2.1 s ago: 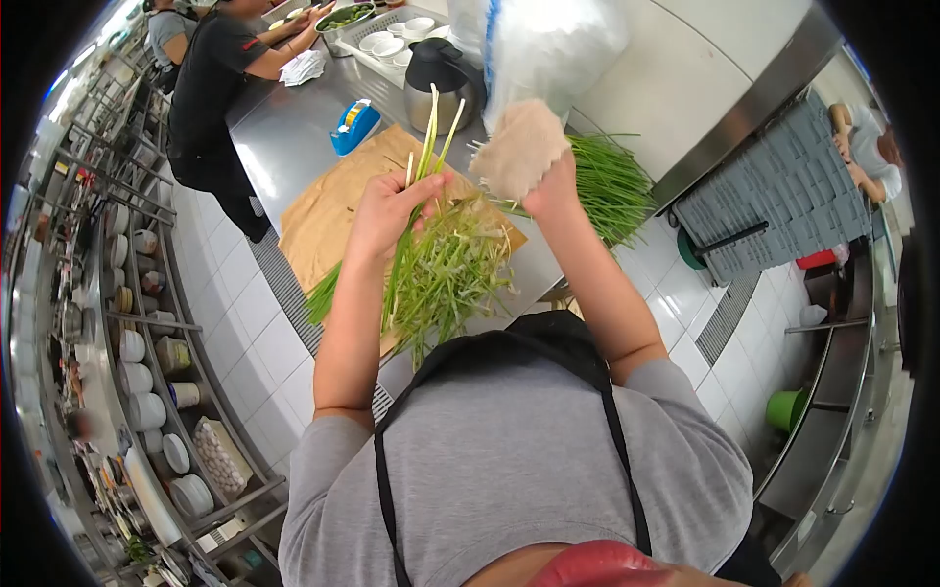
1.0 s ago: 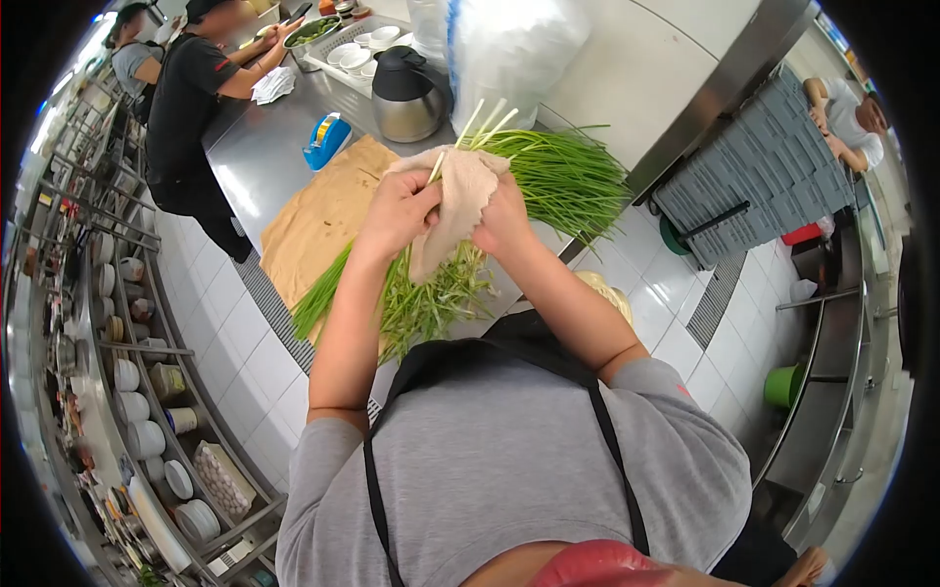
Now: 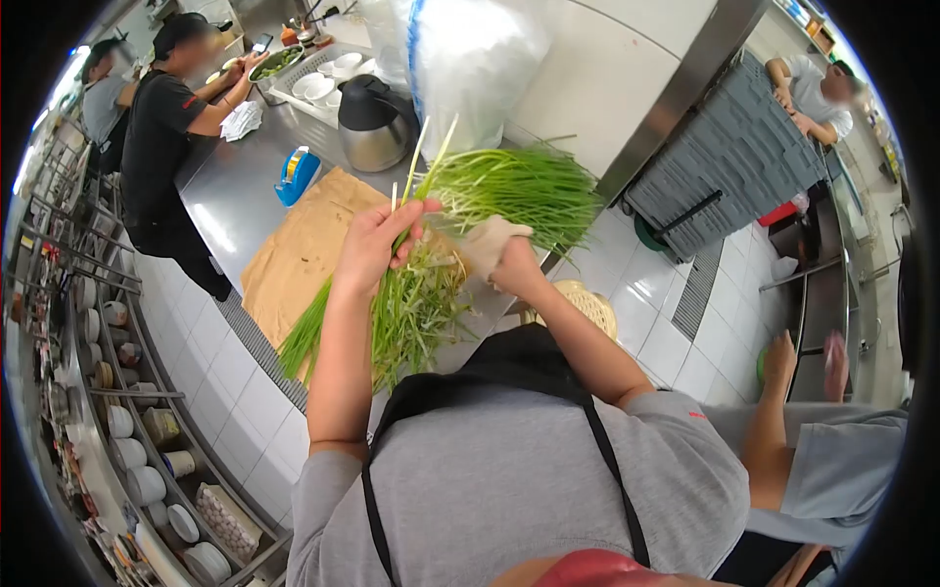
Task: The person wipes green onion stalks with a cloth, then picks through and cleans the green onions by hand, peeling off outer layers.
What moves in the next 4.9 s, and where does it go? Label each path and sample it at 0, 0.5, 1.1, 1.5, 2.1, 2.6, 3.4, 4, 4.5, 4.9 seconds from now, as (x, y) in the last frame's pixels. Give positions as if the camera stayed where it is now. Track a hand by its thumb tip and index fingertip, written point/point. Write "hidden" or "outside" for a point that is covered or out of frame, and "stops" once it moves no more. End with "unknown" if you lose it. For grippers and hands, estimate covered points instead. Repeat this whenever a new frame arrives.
beige cloth: (489, 242) (474, 271) stops
small bunch of green onions: (402, 217) (468, 235) (597, 167) (520, 135) hidden hidden hidden hidden hidden hidden
left hand: (414, 203)/(430, 217) (475, 216)/(493, 232) (432, 290)/(441, 305) (368, 314)/(367, 299) (382, 324)/(379, 316) (387, 326)/(383, 318) (320, 286)/(316, 280) (350, 293)/(346, 287) (383, 295)/(376, 290) (372, 302)/(369, 300)
right hand: (477, 262)/(473, 248) (476, 203)/(453, 218) (639, 107)/(625, 107) (477, 155)/(466, 139) (446, 230)/(450, 229) (439, 239)/(440, 228) (424, 287)/(411, 276) (423, 284)/(420, 275) (408, 273)/(399, 263) (423, 245)/(421, 236)

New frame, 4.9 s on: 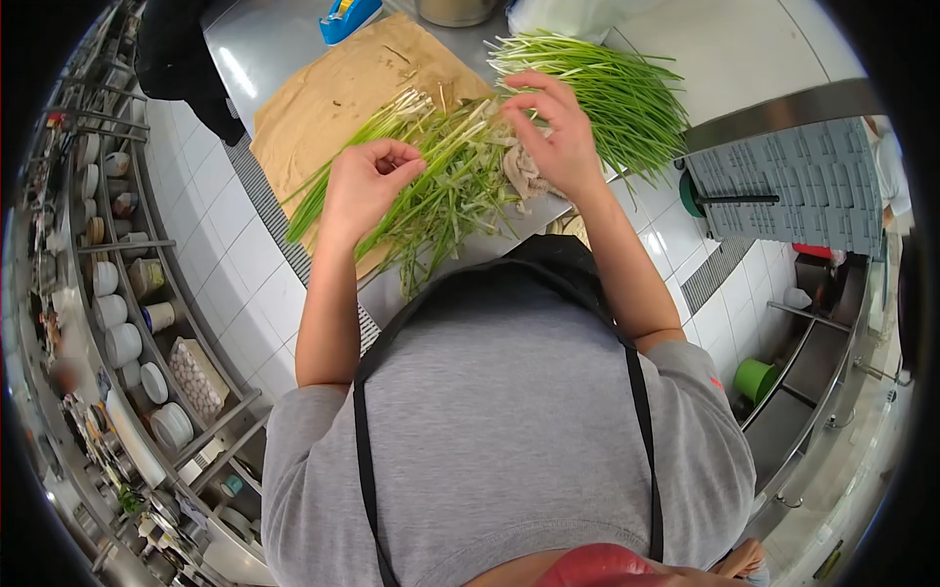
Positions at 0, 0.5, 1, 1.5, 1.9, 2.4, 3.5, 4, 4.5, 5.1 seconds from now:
beige cloth: (526, 170) (526, 170) (526, 170) (526, 170) (526, 170) (526, 170) (526, 170) (550, 158) (578, 122) (559, 142)
few green onion stalks: hidden hidden (428, 169) (506, 105) (496, 106) (477, 95) (518, 114) (448, 95) (565, 77) (490, 26)
left hand: (417, 165)/(412, 162) (422, 168)/(416, 171) (421, 151)/(425, 148) (429, 183)/(422, 162) (496, 108)/(500, 104) (478, 77)/(483, 76) (506, 124)/(499, 101) (439, 79)/(447, 74) (563, 76)/(564, 71) (464, 1)/outside
right hand: (505, 116)/(506, 105) (515, 98)/(506, 91) (472, 151)/(466, 137) (543, 70)/(528, 69) (529, 87)/(512, 89) (487, 129)/(486, 122) (554, 52)/(542, 51) (558, 135)/(552, 137) (577, 87)/(555, 78) (563, 116)/(550, 123)

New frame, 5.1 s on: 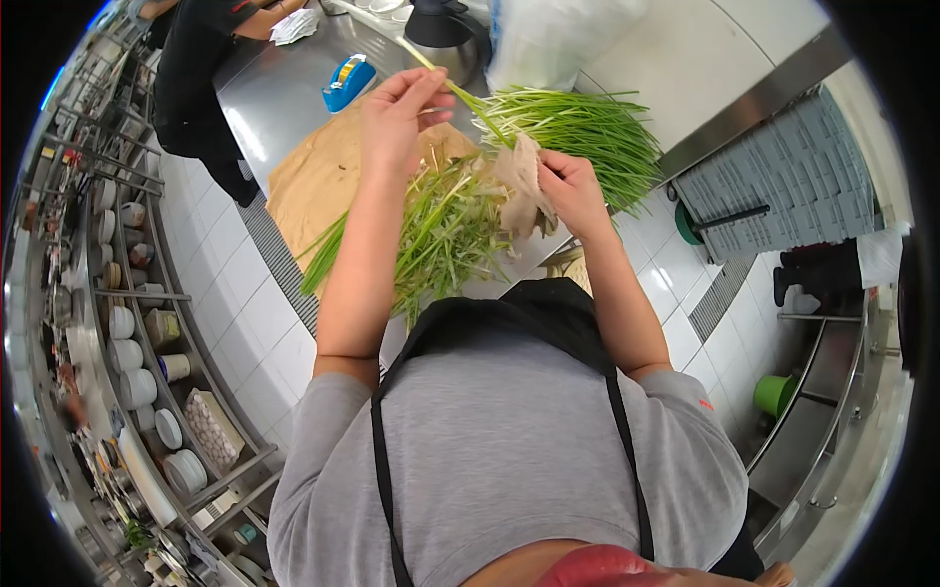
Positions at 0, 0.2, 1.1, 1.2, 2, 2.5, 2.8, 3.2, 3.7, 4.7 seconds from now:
beige cloth: (523, 185) (523, 191) (509, 183) (514, 185) (504, 206) (515, 214) stops
few green onion stalks: (458, 92) (403, 79) (440, 115) (414, 109) (415, 202) (445, 191) (449, 192) (457, 192) (460, 196) (416, 197)
left hand: (434, 73)/(440, 71) (345, 59)/(357, 56) (458, 112)/(459, 109) (423, 99)/(424, 97) (440, 215)/(427, 213) (457, 200)/(445, 194) (460, 200)/(455, 201) (468, 199)/(465, 201) (472, 212)/(469, 216) (444, 214)/(437, 214)
right hand: (530, 162)/(521, 170) (531, 171)/(522, 177) (514, 167)/(520, 178) (523, 171)/(528, 182) (515, 179)/(515, 177) (463, 189)/(462, 198) (478, 183)/(471, 188) (491, 184)/(487, 180) (509, 181)/(508, 182) (482, 195)/(473, 187)

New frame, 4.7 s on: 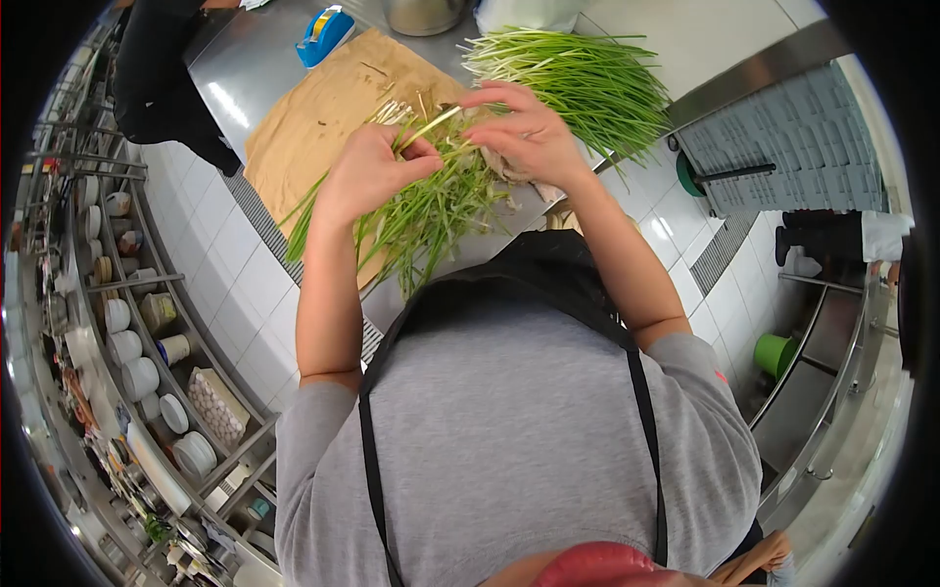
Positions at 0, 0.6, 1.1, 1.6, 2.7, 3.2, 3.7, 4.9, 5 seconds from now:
few green onion stalks: (402, 147) (385, 155) (410, 173) (411, 150) (378, 143) (362, 149) (384, 146) (384, 151) (392, 150)
left hand: (435, 164)/(427, 164) (400, 153)/(390, 173) (432, 181)/(422, 185) (433, 159)/(425, 154) (408, 148)/(405, 149) (390, 148)/(386, 154) (417, 146)/(409, 149) (413, 152)/(412, 156) (418, 154)/(419, 157)
right hand: (478, 140)/(467, 133) (493, 181)/(484, 174) (493, 133)/(488, 126) (458, 158)/(452, 152) (429, 143)/(430, 145) (501, 71)/(485, 65) (424, 127)/(419, 128) (437, 129)/(434, 110) (452, 96)/(465, 55)

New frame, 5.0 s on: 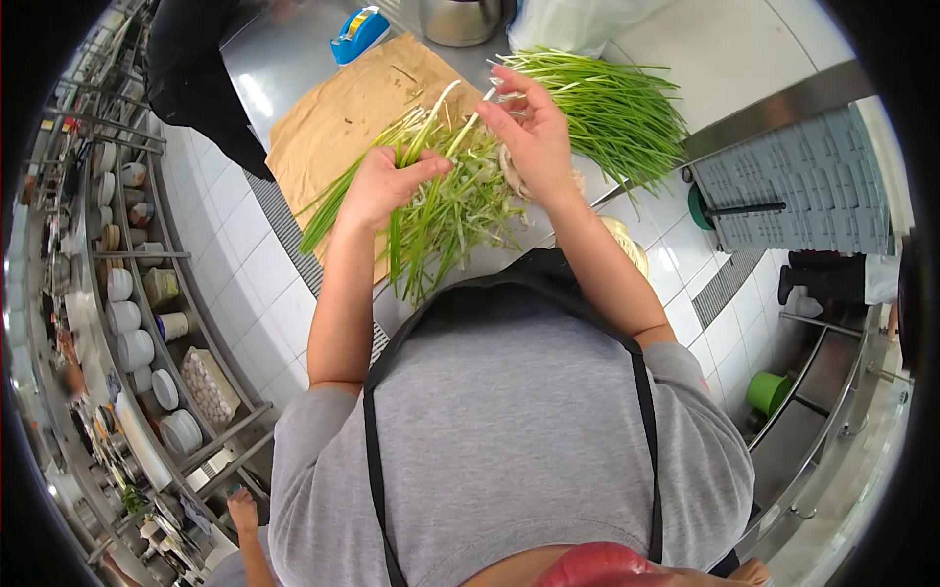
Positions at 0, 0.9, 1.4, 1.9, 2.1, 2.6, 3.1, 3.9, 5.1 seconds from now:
beige cloth: (523, 176) (523, 176) (523, 176) (523, 176) (523, 176) (523, 176) (523, 176) (523, 176) (551, 181)
few green onion stalks: (417, 156) (417, 166) (424, 170) (405, 167) (350, 166) (382, 164) (390, 159) (389, 159) (486, 141)
left hand: (442, 162)/(442, 165) (448, 178)/(444, 179) (423, 147)/(433, 150) (421, 146)/(429, 152) (360, 137)/(374, 141) (402, 166)/(394, 168) (424, 163)/(422, 167) (419, 160)/(415, 163) (526, 140)/(520, 144)
right hand: (480, 111)/(497, 72) (478, 107)/(483, 106) (447, 174)/(452, 167) (469, 185)/(471, 175) (523, 143)/(530, 133) (500, 177)/(498, 169) (455, 150)/(457, 147) (491, 173)/(492, 163) (569, 146)/(554, 137)

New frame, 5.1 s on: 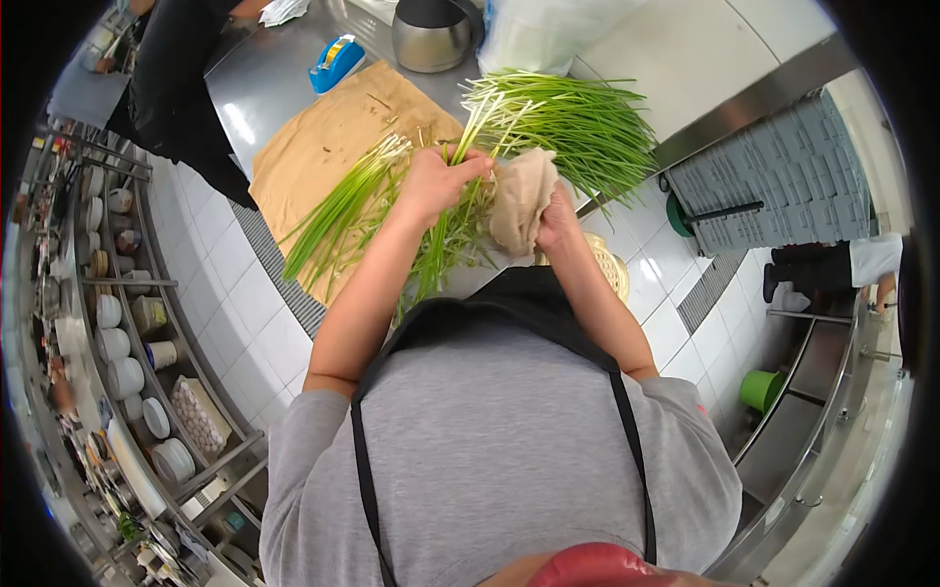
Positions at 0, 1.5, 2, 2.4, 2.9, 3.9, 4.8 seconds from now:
beige cloth: (521, 200) (493, 226) stops
few green onion stalks: (455, 164) (402, 186) (385, 196) (341, 197) (340, 182) (269, 144) (256, 155)
left hand: (492, 161)/(488, 165) (436, 193)/(433, 195) (413, 201)/(408, 202) (372, 189)/(372, 192) (373, 165)/(374, 166) (231, 90)/(244, 89) (198, 120)/(207, 115)
right hand: (537, 165)/(522, 157) (490, 128)/(482, 123) (476, 110)/(471, 105) (428, 185)/(425, 175) (389, 164)/(387, 173) (354, 194)/(354, 186) (399, 173)/(395, 152)

